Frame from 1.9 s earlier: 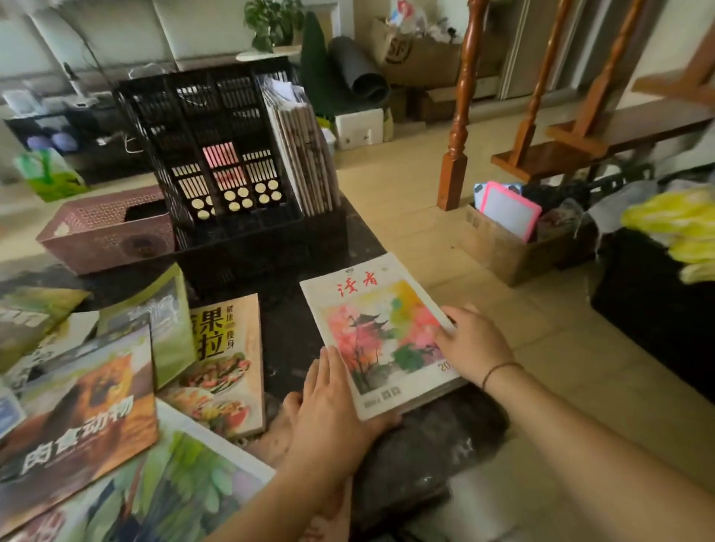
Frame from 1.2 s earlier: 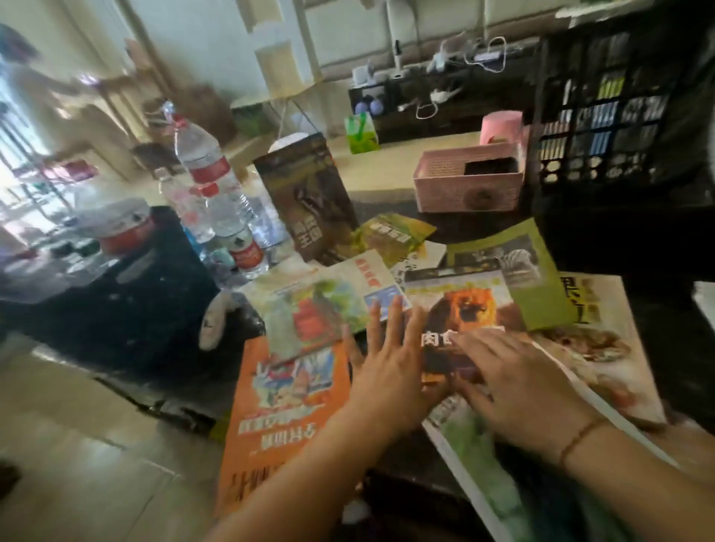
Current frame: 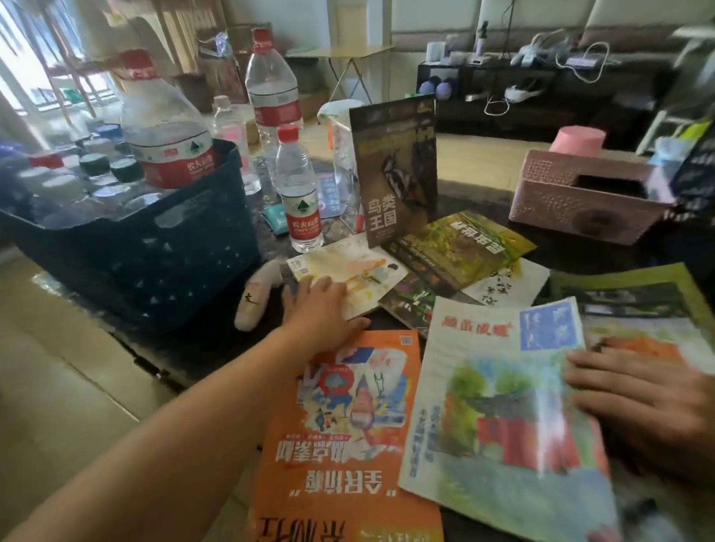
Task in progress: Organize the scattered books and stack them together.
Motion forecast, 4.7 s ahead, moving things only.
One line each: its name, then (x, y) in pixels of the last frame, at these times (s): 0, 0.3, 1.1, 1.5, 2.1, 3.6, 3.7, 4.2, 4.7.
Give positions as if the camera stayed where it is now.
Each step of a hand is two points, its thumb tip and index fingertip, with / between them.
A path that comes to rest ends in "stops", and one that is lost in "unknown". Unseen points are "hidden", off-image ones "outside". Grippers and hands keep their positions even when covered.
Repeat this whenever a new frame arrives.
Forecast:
cream Reader magazine with guitarist cover: (349, 274) (356, 268) (363, 288) (356, 282) (354, 264) (335, 268) (337, 266) (322, 197) (458, 250)
brown woodpecker book: (395, 170) (395, 170) (395, 170) (395, 170) (395, 170) (418, 80) (414, 76) (449, 256) (528, 268)
magazine with red temple cover: (508, 413) (493, 417) (494, 412) (498, 370) stops
left hand: (367, 318)/(343, 285) (357, 302)/(353, 281) (373, 298)/(334, 263) (342, 274)/(314, 262) (332, 233)/(325, 238) (306, 229)/(311, 229) (305, 227)/(310, 226) (292, 167)/(299, 160) (390, 287)/(387, 272)
right hand: (593, 406)/(560, 382) (587, 410)/(557, 397) (577, 399)/(561, 415) (333, 336)/(356, 296) (324, 307)/(350, 265) (418, 139)/(428, 99) (450, 153)/(437, 103) (431, 247)/(437, 227) (480, 262)/(479, 255)

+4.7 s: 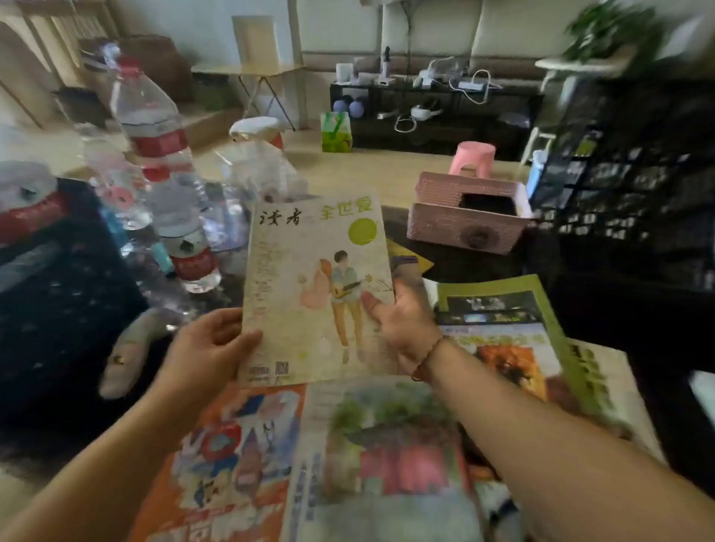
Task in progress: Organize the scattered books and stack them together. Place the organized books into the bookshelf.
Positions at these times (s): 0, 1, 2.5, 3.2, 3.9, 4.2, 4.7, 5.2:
stack of Reader magazines: (704, 397) outside outside outside outside outside outside outside
cream Reader magazine with guitarist cover: (318, 291) outside hidden hidden hidden hidden hidden hidden
left hand: (263, 331)/(262, 313) outside outside outside outside outside outside outside
right hand: (355, 292)/(355, 284) outside outside outside outside outside outside outside

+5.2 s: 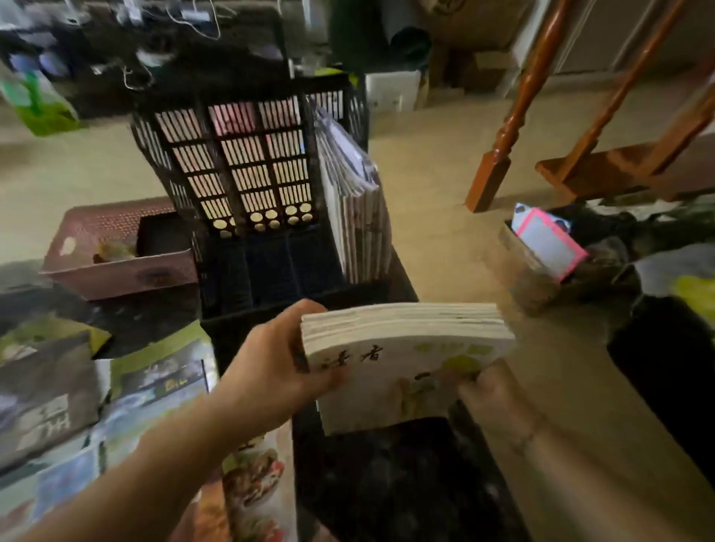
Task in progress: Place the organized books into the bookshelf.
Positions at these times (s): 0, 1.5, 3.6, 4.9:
stack of Reader magazines: (402, 360) (91, 158) (243, 178) (193, 170)
left hand: (349, 375)/(344, 333) (69, 149)/(55, 168) (165, 173)/(173, 196) (205, 308)/(203, 316)
right hand: (432, 379)/(430, 363) (145, 276)/(156, 222) (205, 247)/(227, 263) (166, 248)/(189, 240)

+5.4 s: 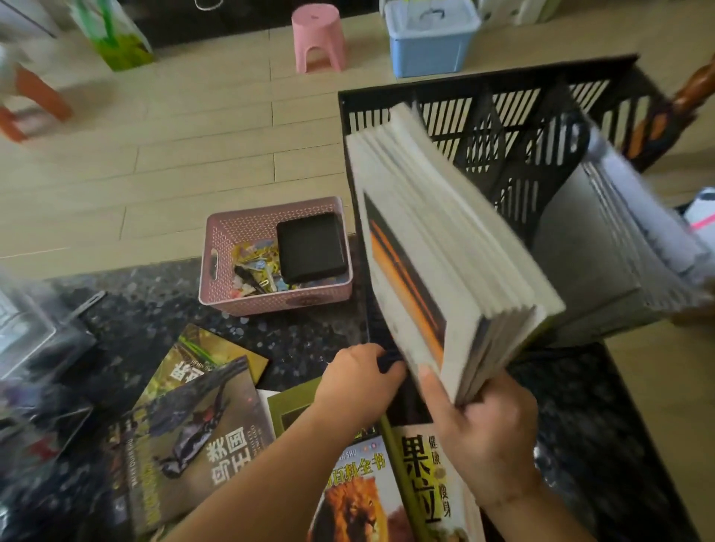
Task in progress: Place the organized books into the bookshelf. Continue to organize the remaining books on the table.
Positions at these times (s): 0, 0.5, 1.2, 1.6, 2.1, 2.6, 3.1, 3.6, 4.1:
stack of Reader magazines: (447, 257) (397, 202) (385, 227) (383, 243) (377, 238) (374, 237) (375, 242) (379, 256) (379, 256)
salad recipe book: (438, 483) (438, 483) (438, 483) (438, 483) (438, 483) (438, 483) (438, 483) (438, 483) (449, 524)
left hand: (400, 358)/(388, 363) (387, 373)/(388, 382) (372, 377)/(378, 380) (357, 351)/(378, 355) (400, 308)/(361, 229) (386, 319)/(378, 220) (385, 341)/(328, 247) (330, 452)/(321, 420) outside/(392, 522)
right hand: (428, 364)/(444, 376) (378, 292)/(396, 276) (369, 301)/(387, 285) (353, 321)/(386, 289) (369, 337)/(379, 286) (372, 332)/(380, 283) (389, 335)/(385, 296) (483, 431)/(474, 416) (452, 538)/(468, 527)

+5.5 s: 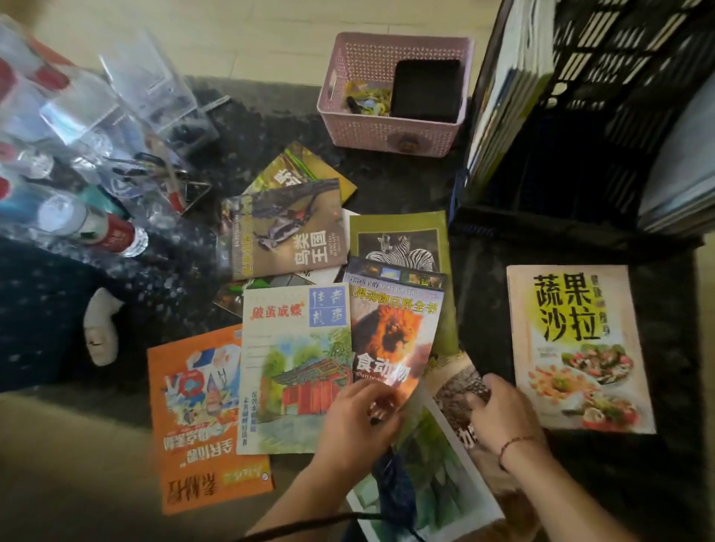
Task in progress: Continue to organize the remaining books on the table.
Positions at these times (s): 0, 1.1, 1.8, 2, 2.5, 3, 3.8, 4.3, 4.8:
lion cover book: (391, 335) (252, 282) (279, 307) (251, 273) (260, 303) (283, 318) (359, 336) (299, 318) (198, 337)
book with camel front and green zebra back: (402, 263) (402, 263) (387, 264) (363, 299) (352, 321) (386, 344) (433, 335) (392, 334) (293, 350)
brown reptile book: (456, 402) (318, 355) (270, 372) (270, 372) (270, 372) (270, 372) (349, 393) (247, 377) (228, 411)
left hand: (405, 410)/(402, 393) (274, 354)/(276, 340) (315, 312)/(318, 302) (277, 272)/(311, 274) (297, 315)/(298, 296) (279, 327)/(247, 306) (308, 353)/(293, 328) (335, 344)/(347, 349) (254, 370)/(257, 370)
right hand: (465, 392)/(477, 382) (367, 360)/(371, 344) (417, 286)/(411, 254) (303, 359)/(301, 318) (377, 320)/(402, 295) (413, 340)/(418, 329) (459, 320)/(479, 307) (403, 313)/(428, 294) (296, 269)/(286, 232)

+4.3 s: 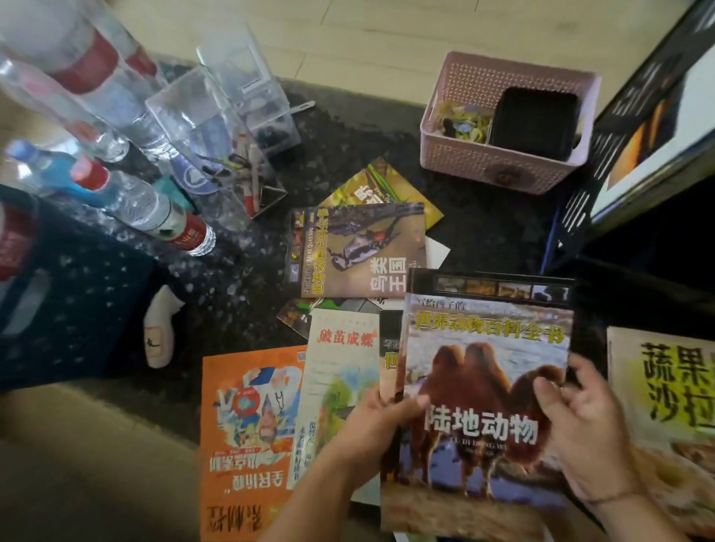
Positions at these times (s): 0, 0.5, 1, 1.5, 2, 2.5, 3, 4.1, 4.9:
brown woodpecker book: (357, 250) (353, 250) (385, 249) (355, 353) (341, 378) (283, 414) (262, 422) (251, 391) (381, 286)
lion cover book: (407, 369) (283, 364) (264, 370) (277, 361) (272, 376) (206, 409) (223, 413) (221, 398) (282, 357)
book with camel front and green zebra back: (486, 391) (352, 381) (333, 386) (310, 375) (292, 386) (229, 415) (246, 413) (237, 400) (307, 354)
brown reptile book: (469, 508) (331, 474) (293, 479) (227, 393) (204, 400) (171, 474) (167, 443) (210, 450) (260, 425)
green insect book: (380, 188) (380, 188) (380, 188) (380, 188) (370, 224) (383, 207) (346, 396) (307, 405) (378, 395)
white magazine with blue bird cover: (463, 489) (463, 489) (463, 489) (463, 489) (463, 489) (463, 489) (463, 489) (524, 406) (502, 336)
left hand: (431, 397)/(437, 402) (320, 402)/(322, 402) (291, 409)/(296, 410) (315, 405)/(302, 401) (301, 415)/(293, 413) (231, 457)/(225, 451) (274, 440)/(255, 433) (265, 436)/(252, 443) (338, 456)/(326, 417)
right hand: (542, 389)/(538, 355) (372, 296)/(366, 255) (429, 298)/(415, 274) (342, 427)/(345, 400) (382, 239)/(412, 212) (415, 191)/(420, 187) (322, 481)/(323, 471) (567, 369)/(569, 360) (398, 400)/(421, 353)

